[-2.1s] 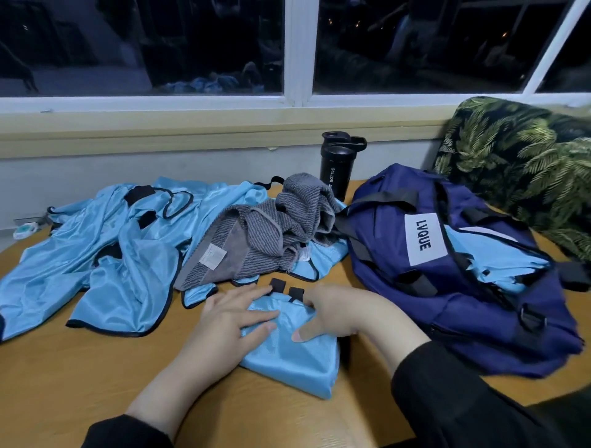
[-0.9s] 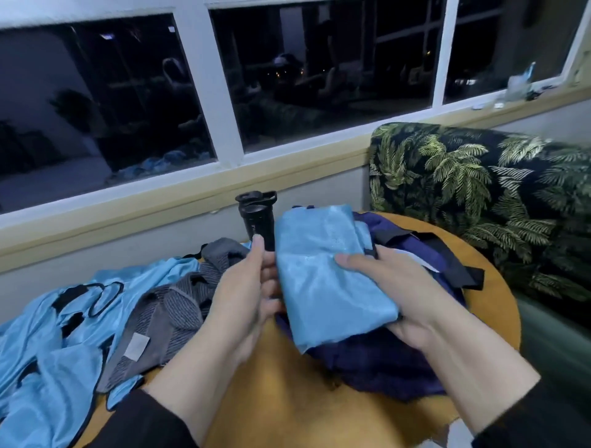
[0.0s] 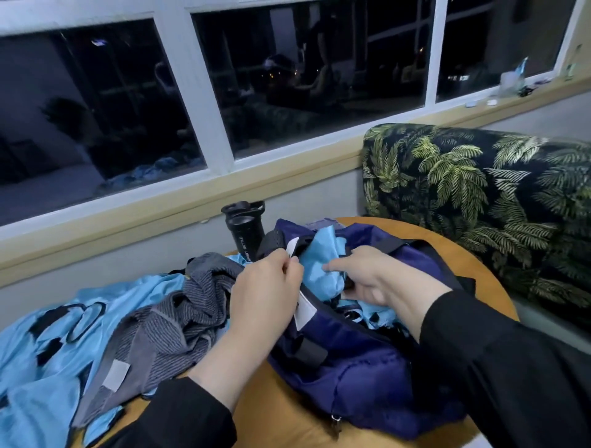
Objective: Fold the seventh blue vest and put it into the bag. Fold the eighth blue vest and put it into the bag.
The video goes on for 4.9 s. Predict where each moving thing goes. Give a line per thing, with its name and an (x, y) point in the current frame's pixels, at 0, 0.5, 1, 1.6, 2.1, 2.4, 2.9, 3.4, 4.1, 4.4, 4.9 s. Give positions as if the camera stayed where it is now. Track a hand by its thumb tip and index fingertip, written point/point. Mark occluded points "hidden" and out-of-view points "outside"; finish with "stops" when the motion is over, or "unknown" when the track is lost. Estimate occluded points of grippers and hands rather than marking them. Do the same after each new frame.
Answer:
light blue vest with black trim: (323, 263) (315, 267) (318, 265) (378, 295) (378, 295) hidden hidden hidden hidden hidden hidden
light blue vest with black trim: (32, 406) (32, 406) (32, 406) (32, 406) (32, 406) (32, 406) (40, 384) (33, 405) outside outside outside
navy LVQUE duffel bag: (369, 328) (363, 329) (368, 327) (288, 315) stops
left hand: (293, 254)/(283, 280) (295, 256)/(298, 270) (299, 258)/(300, 272) (243, 260)/(278, 262) (141, 370)/(158, 367) (54, 425)/(44, 411) (31, 390)/(36, 389) (39, 384)/(50, 379) outside outside outside
right hand: (324, 271)/(326, 269) (307, 280)/(312, 251) (314, 289)/(302, 287) (261, 269)/(250, 260) (146, 380)/(150, 353) (54, 443)/(57, 414) outside/(37, 424) (50, 422)/(29, 434) outside outside (103, 437)/(86, 443)

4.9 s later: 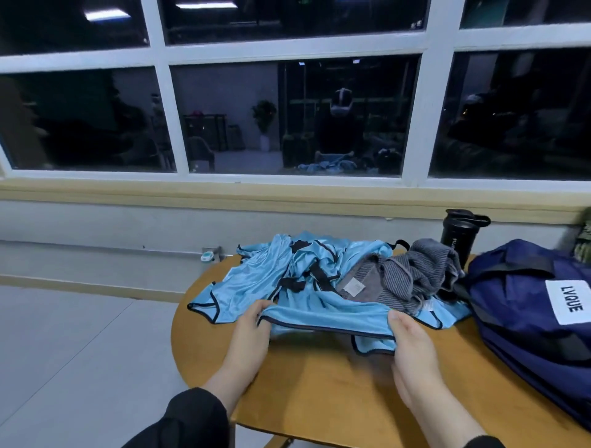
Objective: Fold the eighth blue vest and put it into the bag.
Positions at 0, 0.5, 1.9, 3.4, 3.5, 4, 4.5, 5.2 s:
light blue vest with black trim: (323, 309) (328, 161) (344, 299) (347, 318) (348, 315) (340, 300) (335, 250) (330, 237)
left hand: (268, 318)/(282, 310) (253, 77)/(269, 68) (289, 263)/(277, 274) (316, 255)/(320, 270) (318, 264)/(326, 268) (312, 222)/(320, 205) (266, 126)/(267, 79) (224, 91)/(245, 62)
right hand: (389, 312)/(376, 310) (422, 125)/(409, 114) (392, 272)/(407, 271) (419, 326)/(426, 339) (420, 319)/(416, 329) (397, 233)/(388, 238) (419, 125)/(403, 122) outside

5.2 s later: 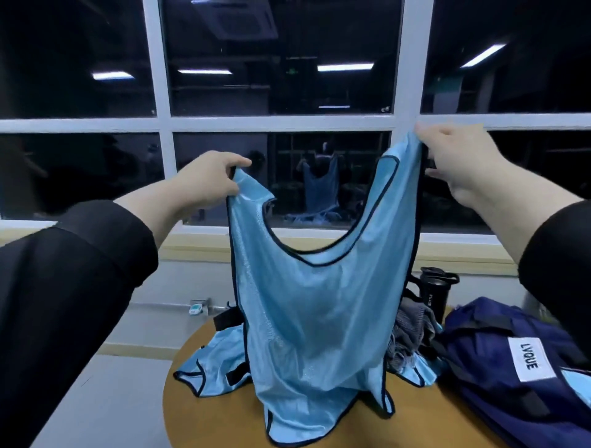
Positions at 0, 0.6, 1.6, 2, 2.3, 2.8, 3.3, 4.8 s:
light blue vest with black trim: (319, 309) (335, 298) (357, 276) (366, 280) (369, 277) (345, 333) (350, 360) (360, 409)
left hand: (233, 189)/(250, 166) (240, 139)/(242, 151) (240, 68)/(224, 82) (275, 70)/(266, 83) (283, 81)/(276, 92) (279, 196)/(273, 200) (291, 324)/(290, 323) (297, 340)/(286, 350)
right hand: (414, 121)/(415, 141) (409, 141)/(412, 115) (479, 67)/(477, 77) (528, 42)/(521, 56) (494, 63)/(477, 71) (405, 191)/(398, 193) (415, 319)/(406, 321) (411, 339)/(414, 348)

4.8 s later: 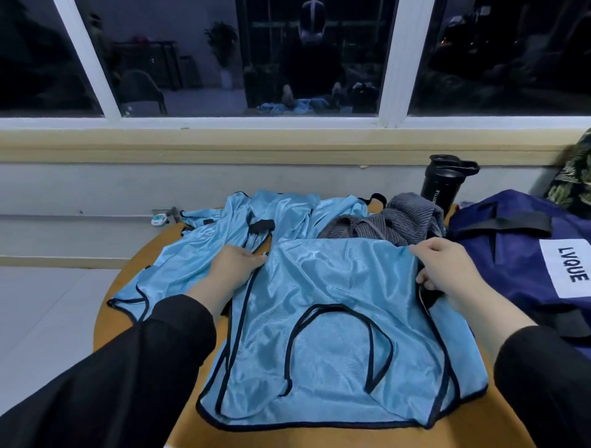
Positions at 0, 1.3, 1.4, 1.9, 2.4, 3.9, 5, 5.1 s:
light blue vest with black trim: (342, 328) (332, 332) (334, 330) (335, 329) (324, 330) (318, 337) (300, 260) (300, 247)
left hand: (265, 255)/(250, 267) (242, 262)/(246, 237) (251, 260)/(259, 236) (248, 251)/(236, 253) (235, 251)/(212, 240) (234, 270)/(226, 261) (195, 200)/(195, 195) (184, 178)/(183, 176)
right hand: (412, 247)/(414, 257) (343, 325)/(346, 297) (343, 325)/(346, 298) (339, 323)/(344, 290) (205, 428)/(220, 415) (290, 354)/(289, 335) (421, 183)/(430, 187) (426, 181)/(440, 184)

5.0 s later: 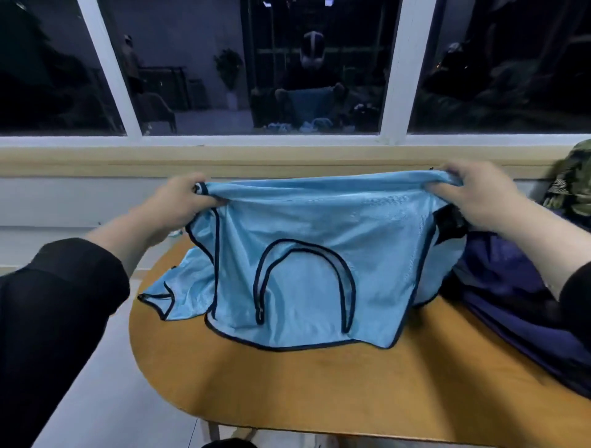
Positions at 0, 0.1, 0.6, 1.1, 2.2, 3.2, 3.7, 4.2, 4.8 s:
light blue vest with black trim: (319, 254) (320, 241) (314, 232) (342, 203) (319, 312) (319, 312) (322, 311) (317, 313) (316, 319)
left hand: (227, 202)/(228, 198) (220, 182)/(221, 181) (211, 167)/(213, 163) (231, 130)/(220, 141) (263, 247)/(247, 243) (363, 289)/(375, 300) (373, 300)/(386, 314) (405, 345)/(405, 341) (368, 316)/(379, 310)
right hand: (423, 187)/(431, 190) (427, 183)/(439, 185) (465, 154)/(466, 152) (502, 98)/(491, 87) (402, 236)/(408, 241) (405, 264)/(411, 274) (426, 278)/(425, 295) (415, 283)/(438, 274) (396, 224)/(400, 226)

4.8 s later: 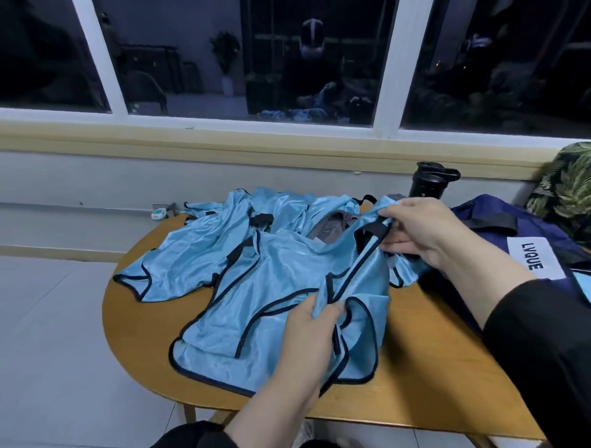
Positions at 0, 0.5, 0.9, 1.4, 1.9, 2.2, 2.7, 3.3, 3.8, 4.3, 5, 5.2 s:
light blue vest with black trim: (291, 305) (268, 316) (280, 306) (281, 313) (262, 321) (267, 319) (297, 319) (294, 323) (296, 322) (299, 319) (291, 317) (290, 314)
left hand: (343, 303)/(354, 297) (185, 294)/(184, 287) (259, 321)/(256, 302) (254, 340)/(264, 332) (197, 372)/(193, 371) (221, 367)/(217, 376) (266, 329)/(281, 310) (303, 247)/(298, 248) (286, 252)/(284, 239) (277, 312)/(282, 287) (258, 377)/(268, 341) (257, 376)/(264, 342)
right hand: (377, 213)/(380, 215) (279, 243)/(278, 241) (281, 351)/(280, 335) (288, 342)/(290, 350) (286, 374)/(275, 369) (279, 375)/(271, 372) (341, 359)/(327, 349) (336, 362)/(332, 357) (341, 352)/(336, 333) (341, 349)/(324, 346) (327, 360)/(324, 357) (333, 341)/(325, 342)

